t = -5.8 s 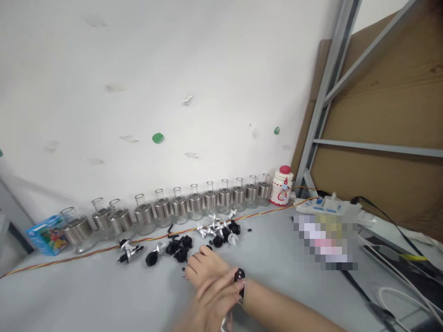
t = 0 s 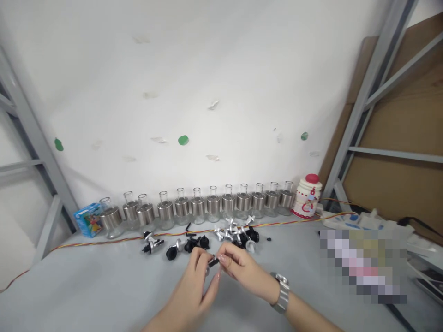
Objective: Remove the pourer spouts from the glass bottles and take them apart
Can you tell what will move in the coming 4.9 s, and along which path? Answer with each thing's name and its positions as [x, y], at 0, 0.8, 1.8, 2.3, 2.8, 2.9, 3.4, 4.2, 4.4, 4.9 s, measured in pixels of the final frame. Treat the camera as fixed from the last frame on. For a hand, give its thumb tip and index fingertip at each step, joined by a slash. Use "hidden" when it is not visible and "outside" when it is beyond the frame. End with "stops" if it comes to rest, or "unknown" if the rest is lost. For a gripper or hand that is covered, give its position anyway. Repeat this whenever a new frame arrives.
silver pourer spout with black stopper: [208, 264] [212, 273] [210, 273] [206, 279] [197, 273] [196, 270] [157, 227] [161, 236] stops
small black spout cap: [214, 262] [219, 267] [214, 262] [210, 262] [186, 240] [181, 236] [162, 218] [168, 228] stops
left hand: [216, 273]/[220, 263] [207, 280]/[216, 269] [209, 256]/[213, 260] [205, 248]/[209, 279] [206, 248]/[199, 269] [203, 245]/[197, 266] [174, 230]/[171, 222] [168, 234]/[165, 228] stops
right hand: [220, 256]/[222, 265] [219, 272]/[225, 269] [218, 252]/[218, 273] [213, 255]/[212, 274] [221, 243]/[221, 272] [223, 242]/[222, 273] [224, 242]/[225, 272] [223, 244]/[224, 273] [223, 244]/[224, 273] [242, 228]/[240, 225]

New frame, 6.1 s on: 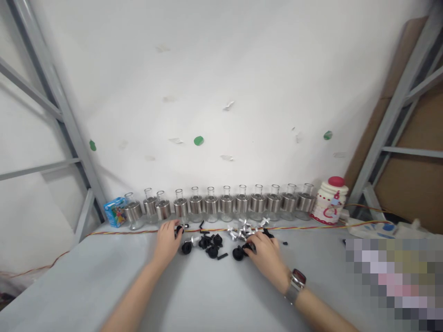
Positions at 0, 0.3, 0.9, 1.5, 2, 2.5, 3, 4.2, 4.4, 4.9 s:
black rubber stopper: [249, 247] [247, 247] [245, 247] [244, 244] [244, 245] [240, 245] [238, 248] [226, 259] [218, 249] [214, 246]
left hand: [181, 228]/[180, 223] [181, 228]/[181, 223] [181, 228]/[181, 224] [181, 228]/[181, 224] [182, 229]/[182, 224] [182, 228]/[182, 225] [182, 229]/[182, 225] [230, 267]/[227, 252] [221, 256]/[222, 240] [221, 253]/[214, 249]
right hand: [248, 245]/[246, 244] [248, 246]/[244, 244] [248, 247]/[241, 242] [246, 242]/[240, 238] [244, 243]/[240, 242] [241, 244]/[236, 241] [239, 250]/[233, 242] [236, 240]/[234, 258] [257, 231]/[257, 234] [255, 247]/[256, 247]

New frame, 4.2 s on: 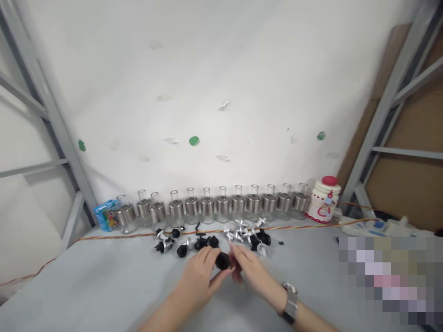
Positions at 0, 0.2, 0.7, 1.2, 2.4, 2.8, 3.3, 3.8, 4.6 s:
black rubber stopper: [222, 261] [214, 251] [211, 248] [212, 242] [220, 260] [217, 256] [213, 263] [212, 263] [214, 273]
silver metal spout: [262, 249] [260, 248] [254, 247] [245, 237] [233, 251] [226, 254] [220, 264] [220, 264] [220, 274]
left hand: [227, 270]/[224, 254] [218, 259]/[219, 242] [217, 255]/[211, 251] [215, 246]/[217, 258] [227, 267]/[226, 263] [219, 259]/[222, 264] [213, 250]/[215, 272] [211, 248]/[214, 269] [212, 258]/[220, 279]
right hand: [232, 241]/[230, 260] [253, 231]/[254, 234] [252, 247]/[252, 248] [246, 240]/[243, 238] [233, 246]/[232, 248] [229, 252]/[226, 254] [225, 265]/[224, 279] [226, 271]/[221, 274] [230, 280]/[220, 281]

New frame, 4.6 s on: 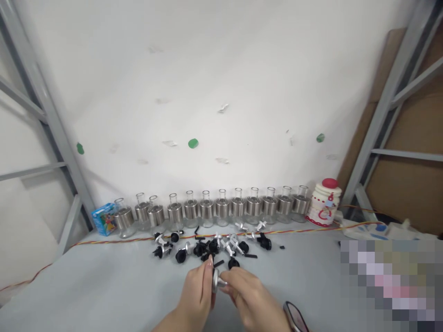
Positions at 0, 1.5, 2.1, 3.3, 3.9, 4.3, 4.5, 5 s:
right hand: [230, 288]/[219, 289] [231, 291]/[223, 300] [224, 270]/[223, 283] [226, 286]/[230, 291] [225, 293]/[231, 297] stops

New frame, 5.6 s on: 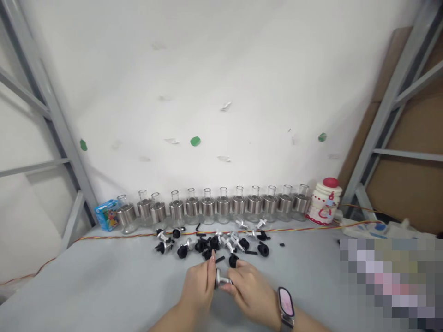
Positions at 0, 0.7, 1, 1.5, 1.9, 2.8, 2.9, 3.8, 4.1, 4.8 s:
black rubber stopper: [215, 279] [215, 279] [215, 278] [215, 277] [215, 277] [215, 277] [215, 277] [217, 269] [223, 259] [215, 256]
silver metal spout: [221, 279] [221, 279] [221, 278] [220, 278] [221, 278] [220, 277] [220, 277] [221, 271] [229, 259] [222, 254]
left hand: [213, 260]/[217, 283] [212, 261]/[216, 280] [213, 261]/[217, 280] [211, 264]/[217, 272] [211, 264]/[216, 278] [212, 263]/[216, 276] [213, 263]/[216, 276] [214, 258]/[216, 261] [225, 270]/[225, 246] [221, 262]/[221, 245]
right hand: [226, 286]/[230, 290] [224, 284]/[230, 290] [224, 283]/[230, 289] [225, 265]/[232, 294] [228, 261]/[234, 292] [228, 260]/[232, 293] [228, 261]/[232, 293] [226, 257]/[229, 287] [234, 246]/[232, 280] [273, 236]/[267, 233]

